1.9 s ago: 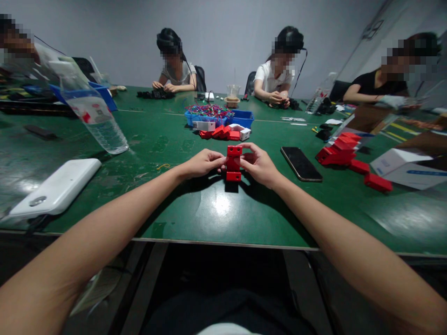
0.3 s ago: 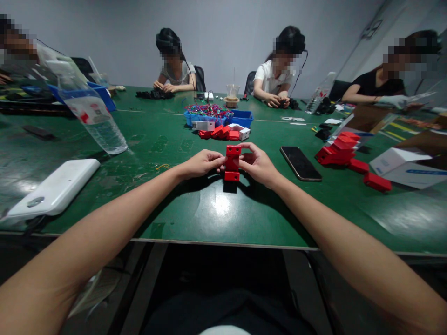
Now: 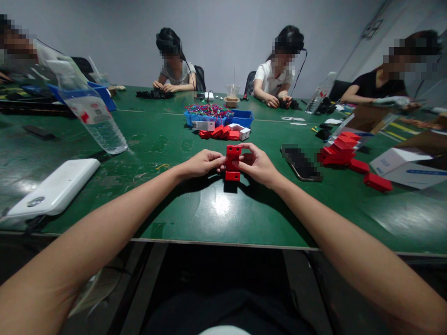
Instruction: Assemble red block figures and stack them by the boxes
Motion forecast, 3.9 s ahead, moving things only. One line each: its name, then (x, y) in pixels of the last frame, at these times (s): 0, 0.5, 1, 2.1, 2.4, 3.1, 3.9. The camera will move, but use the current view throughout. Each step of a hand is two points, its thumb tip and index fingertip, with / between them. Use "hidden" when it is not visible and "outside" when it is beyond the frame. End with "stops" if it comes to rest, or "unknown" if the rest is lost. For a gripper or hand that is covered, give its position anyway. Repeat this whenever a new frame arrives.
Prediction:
red block figure: (233, 164) (233, 163) (236, 160) (227, 154) (229, 157) stops
left hand: (232, 161)/(225, 169) (232, 161)/(224, 170) (230, 171)/(229, 170) (226, 159)/(220, 149) (226, 163)/(219, 150) (222, 166)/(221, 154) (227, 171)/(216, 162)

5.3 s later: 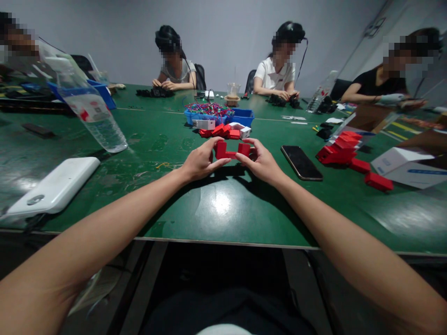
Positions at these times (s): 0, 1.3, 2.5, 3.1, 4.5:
red block figure: (232, 152) (229, 153) (230, 159) (226, 160) (222, 156)
left hand: (229, 161)/(224, 142) (229, 162)/(226, 137) (227, 168)/(229, 146) (223, 168)/(226, 147) (226, 151)/(224, 145)
right hand: (237, 157)/(240, 144) (232, 174)/(227, 162) (242, 166)/(239, 151) (235, 170)/(225, 159) (375, 140)/(379, 143)

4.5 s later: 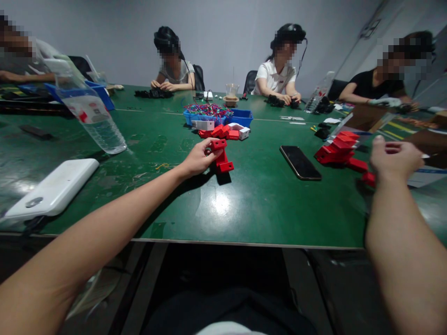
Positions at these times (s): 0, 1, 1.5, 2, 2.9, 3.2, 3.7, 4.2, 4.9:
stack of red blocks: (334, 155) hidden hidden (413, 171) (410, 183) stops
red block: hidden hidden hidden hidden (248, 166) (237, 161) (244, 153) (242, 155) (244, 157)

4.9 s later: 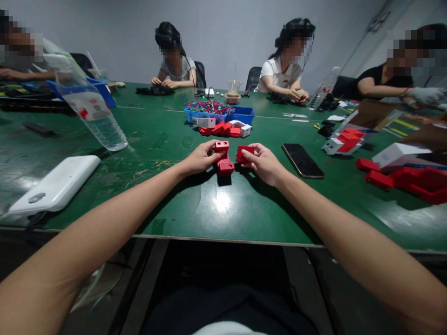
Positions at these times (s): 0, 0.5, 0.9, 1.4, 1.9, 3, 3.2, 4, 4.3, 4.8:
right hand: (239, 152)/(247, 149) (239, 161)/(247, 150) (241, 159)/(245, 150) (237, 158)/(240, 152) (246, 140)/(242, 151) (235, 156)/(241, 154) (235, 161)/(243, 155) (234, 165)/(236, 150) (236, 169)/(234, 153) (234, 152)/(234, 150)

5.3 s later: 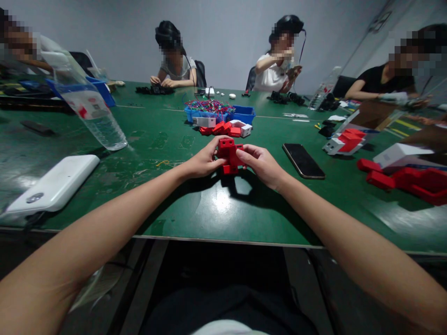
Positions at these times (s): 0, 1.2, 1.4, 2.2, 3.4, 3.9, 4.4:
left hand: (228, 163)/(233, 141) (226, 163)/(234, 140) (228, 161)/(235, 140) (227, 160)/(231, 145) (234, 155)/(229, 140) (232, 177)/(238, 139) (229, 179)/(238, 141)
right hand: (235, 153)/(232, 154) (232, 151)/(232, 152) (232, 151)/(233, 151) (229, 174)/(230, 144) (237, 156)/(228, 151) (240, 150)/(228, 150) (240, 148)/(227, 151)

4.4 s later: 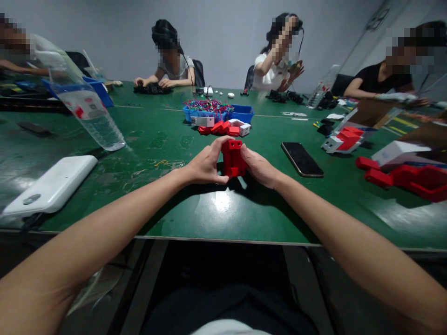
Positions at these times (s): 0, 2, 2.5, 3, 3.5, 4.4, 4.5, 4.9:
red block figure: (233, 158) (224, 161) stops
red block: (239, 156) (229, 150) stops
red block: hidden hidden hidden (416, 122) (247, 156) (245, 157) (244, 157) (247, 159)
left hand: (228, 178)/(237, 140) (224, 176)/(221, 154) stops
right hand: (239, 147)/(225, 150) outside (433, 166)/outside (407, 116)/(430, 108) (243, 150)/(241, 146) (241, 151)/(243, 152) (240, 156)/(243, 153) (242, 169)/(245, 156)

